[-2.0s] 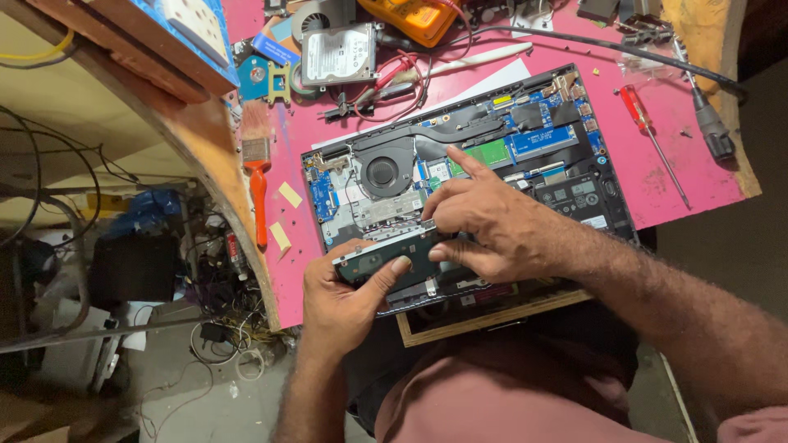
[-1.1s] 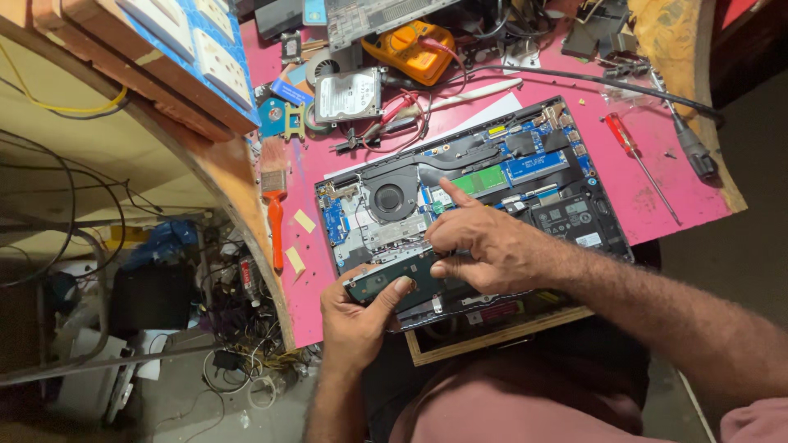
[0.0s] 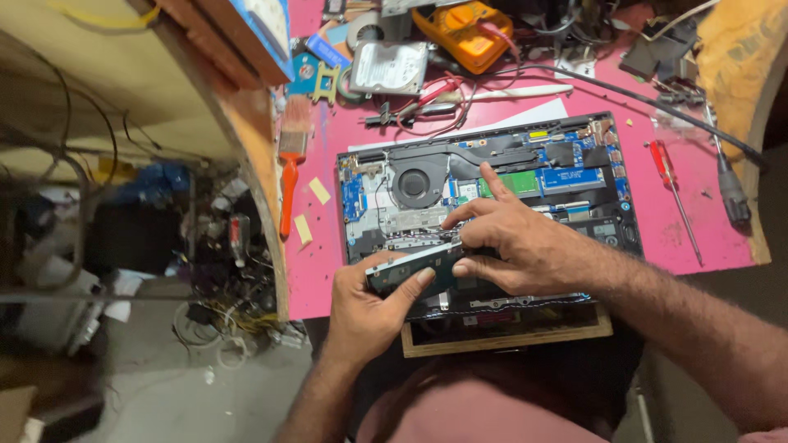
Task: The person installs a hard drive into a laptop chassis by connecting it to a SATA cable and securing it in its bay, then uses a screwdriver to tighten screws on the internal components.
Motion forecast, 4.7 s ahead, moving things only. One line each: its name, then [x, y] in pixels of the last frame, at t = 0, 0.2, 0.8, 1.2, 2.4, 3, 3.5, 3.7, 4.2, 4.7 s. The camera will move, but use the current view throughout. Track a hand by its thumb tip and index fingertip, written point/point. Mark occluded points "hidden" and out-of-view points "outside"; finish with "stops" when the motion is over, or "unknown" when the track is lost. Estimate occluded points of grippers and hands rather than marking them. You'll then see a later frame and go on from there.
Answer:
hard drive in metal caddy with blue strips: [414, 271] [418, 267] [421, 266] [417, 264] [414, 269] [433, 285] [453, 289] [444, 297] [447, 286] [458, 279]
black SATA ribbon cable: hidden hidden hidden hidden hidden [478, 248] [502, 248] [496, 250] [500, 243] [511, 245]
left hand: [426, 276]/[426, 266] [426, 274]/[427, 260] [427, 277]/[427, 269] [426, 269]/[423, 258] [422, 279]/[421, 264] [432, 301]/[435, 283] [466, 335]/[460, 271] [470, 313]/[430, 243] [450, 281]/[450, 277] [455, 278]/[447, 285]
right hand: [461, 274]/[476, 259] [460, 272]/[467, 258] [462, 272]/[475, 261] [462, 266]/[472, 257] [463, 275]/[465, 263] [505, 283]/[493, 274] [489, 267]/[480, 274] [482, 273]/[477, 277] [486, 262]/[473, 260] [498, 257]/[487, 254]

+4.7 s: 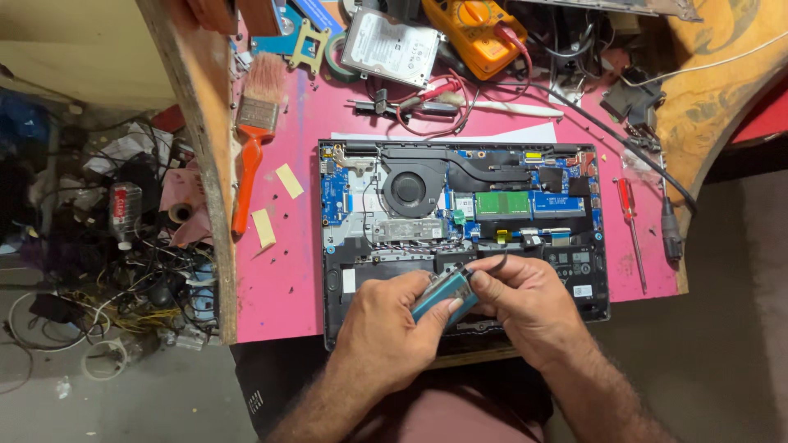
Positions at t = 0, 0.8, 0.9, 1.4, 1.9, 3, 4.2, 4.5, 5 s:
hard drive in metal caddy with blue strips: [443, 298] [444, 291] [445, 292] [388, 301] [372, 396] [313, 400] [403, 338] [402, 346] [398, 321]
black SATA ribbon cable: [495, 265] [517, 239] [517, 246] [501, 250] [464, 284] [425, 287] [445, 282] stops
left hand: [453, 302]/[438, 307] [442, 294]/[420, 308] [444, 294]/[431, 297] [387, 289]/[394, 279] [327, 392]/[358, 330] [285, 391]/[321, 329] [406, 366]/[409, 302] [392, 368]/[411, 321] [391, 318]/[378, 309]
right hand: [481, 276]/[467, 271] [515, 244]/[501, 248] [508, 249]/[495, 250] [496, 254]/[478, 257] [487, 275]/[482, 266] [433, 296]/[432, 278] [460, 299]/[449, 271] stops

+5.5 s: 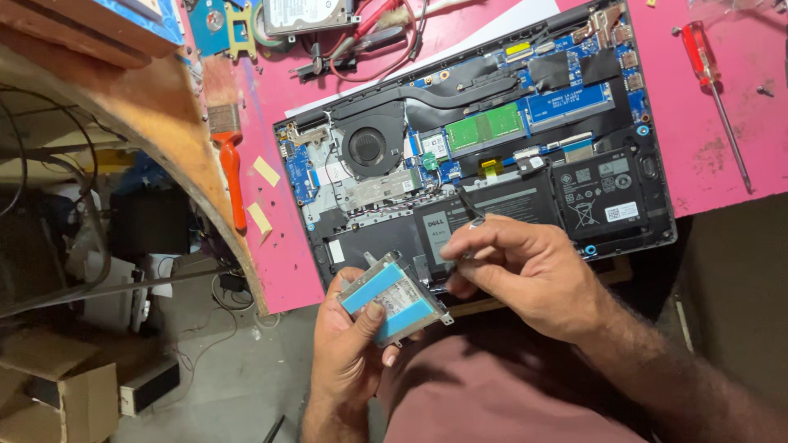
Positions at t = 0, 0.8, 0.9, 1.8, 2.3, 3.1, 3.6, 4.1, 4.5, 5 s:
hard drive in metal caddy with blue strips: [389, 304] [383, 313] [373, 317] [353, 325] [366, 315] [377, 298] [382, 292] stops
black SATA ribbon cable: [473, 221] [441, 251] [434, 252] [435, 254] [450, 250] [439, 262] [436, 271] [436, 266] stops
left hand: [375, 298]/[370, 285] [367, 308]/[368, 288] [358, 313]/[360, 293] [338, 325]/[335, 303] [355, 313]/[348, 292] [370, 299]/[353, 281] [379, 295]/[358, 276] [377, 293]/[357, 275] stops
right hand: [468, 267]/[448, 255] [465, 271]/[457, 250] [460, 266]/[452, 241] [458, 278]/[428, 207] [469, 266]/[447, 232] [450, 266]/[433, 245] [445, 272]/[438, 257] [446, 266]/[437, 250] [447, 274]/[437, 252] [447, 277]/[441, 254]

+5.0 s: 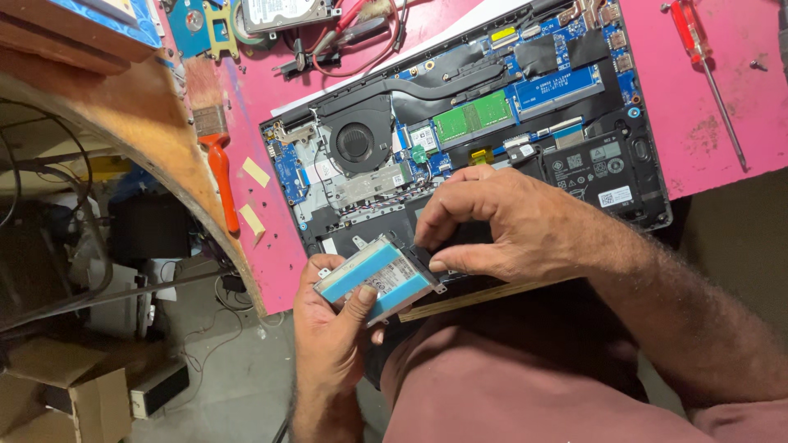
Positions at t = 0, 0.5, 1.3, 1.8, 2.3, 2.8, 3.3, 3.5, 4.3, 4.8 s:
hard drive in metal caddy with blue strips: [374, 279] [377, 281] [379, 272] [385, 269] [385, 263] [369, 267] [367, 259] stops
black SATA ribbon cable: [421, 256] [424, 256] [422, 241] [430, 242] [431, 239] [451, 228] [446, 240] [439, 240] [434, 243] [434, 248]
left hand: [367, 285]/[347, 267] [370, 285]/[350, 269] [377, 281]/[351, 270] [388, 277]/[360, 265] [388, 269]/[359, 261] [363, 269]/[340, 249] [362, 254]/[340, 234] [357, 253]/[338, 233] [353, 265]/[333, 226] [356, 263]/[331, 225]
right hand: [437, 267]/[431, 244] [438, 270]/[429, 246] [442, 252]/[431, 233] [453, 242]/[438, 237] [441, 241]/[436, 232] [502, 237]/[497, 189] [478, 240]/[467, 229] [470, 244]/[460, 232] [452, 268]/[448, 238] [452, 259]/[451, 245]

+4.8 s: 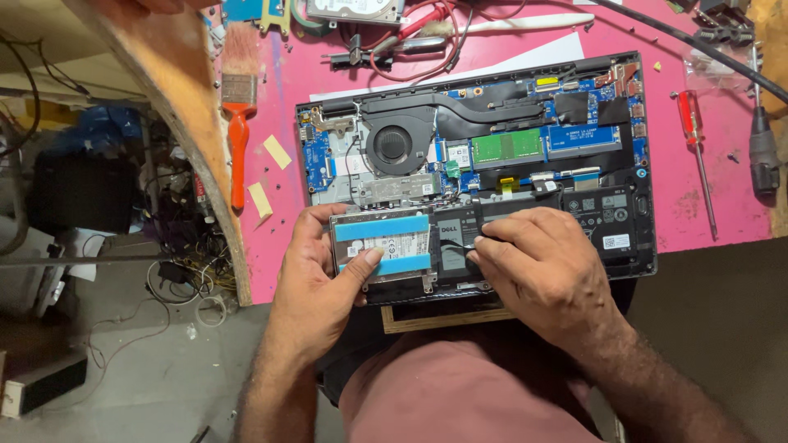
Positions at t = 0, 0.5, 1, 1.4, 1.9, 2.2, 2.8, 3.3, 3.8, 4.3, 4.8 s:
hard drive in metal caddy with blue strips: [382, 247] [381, 243] [380, 243] [381, 243] [380, 245] [379, 247] [382, 254] [387, 264] [378, 264] [370, 260] [371, 259]
black SATA ribbon cable: [462, 247] [470, 244] [470, 233] [466, 229] [466, 233] [463, 234] hidden hidden hidden [443, 236] [442, 233]
left hand: [376, 252]/[353, 211] [372, 248]/[347, 210] [371, 250]/[345, 210] [375, 250]/[346, 212] [374, 252]/[343, 212] [373, 252]/[344, 211] [375, 256]/[340, 214] [383, 267]/[341, 219] [321, 294]/[293, 272] [351, 313]/[320, 281] [365, 308]/[333, 278]
right hand: [475, 261]/[481, 246] [483, 248]/[488, 205] [486, 237]/[490, 227] [482, 233]/[492, 222] [471, 272]/[480, 235] [453, 296]/[481, 234] [431, 306]/[427, 236] [428, 299]/[405, 225] [420, 289]/[416, 219] [426, 290]/[410, 213] [418, 290]/[415, 225]

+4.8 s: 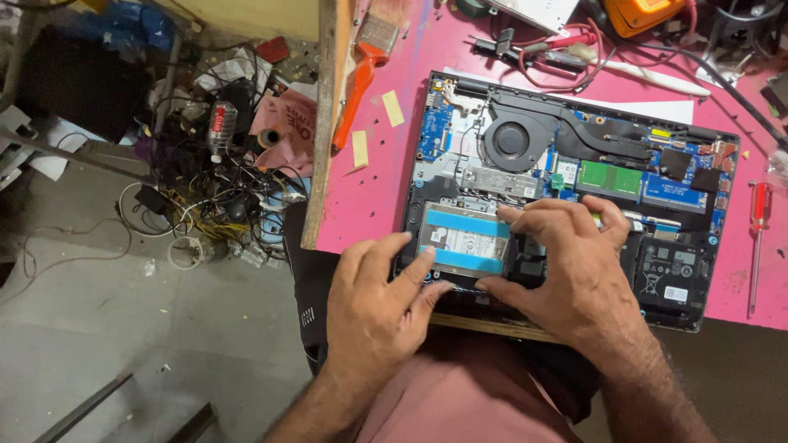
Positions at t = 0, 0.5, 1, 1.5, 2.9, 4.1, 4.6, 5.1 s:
hard drive in metal caddy with blue strips: [467, 242] [466, 247] [465, 254] [463, 250] [450, 242] stops
black SATA ribbon cable: [531, 239] [530, 236] [529, 233] [550, 261] [557, 250] [543, 248] [539, 248] [551, 256]
left hand: [444, 288]/[426, 250] [478, 309]/[480, 263] [473, 303]/[483, 259] [492, 316]/[483, 258] [549, 348]/[531, 253] [540, 330]/[509, 252] [528, 302]/[513, 251] [543, 319]/[523, 256]
right hand: [489, 286]/[515, 223] [498, 299]/[512, 264] [490, 308]/[510, 277] [524, 327]/[559, 291] [544, 284]/[561, 258] [525, 295]/[560, 246] [523, 300]/[557, 249] [543, 284]/[583, 223]

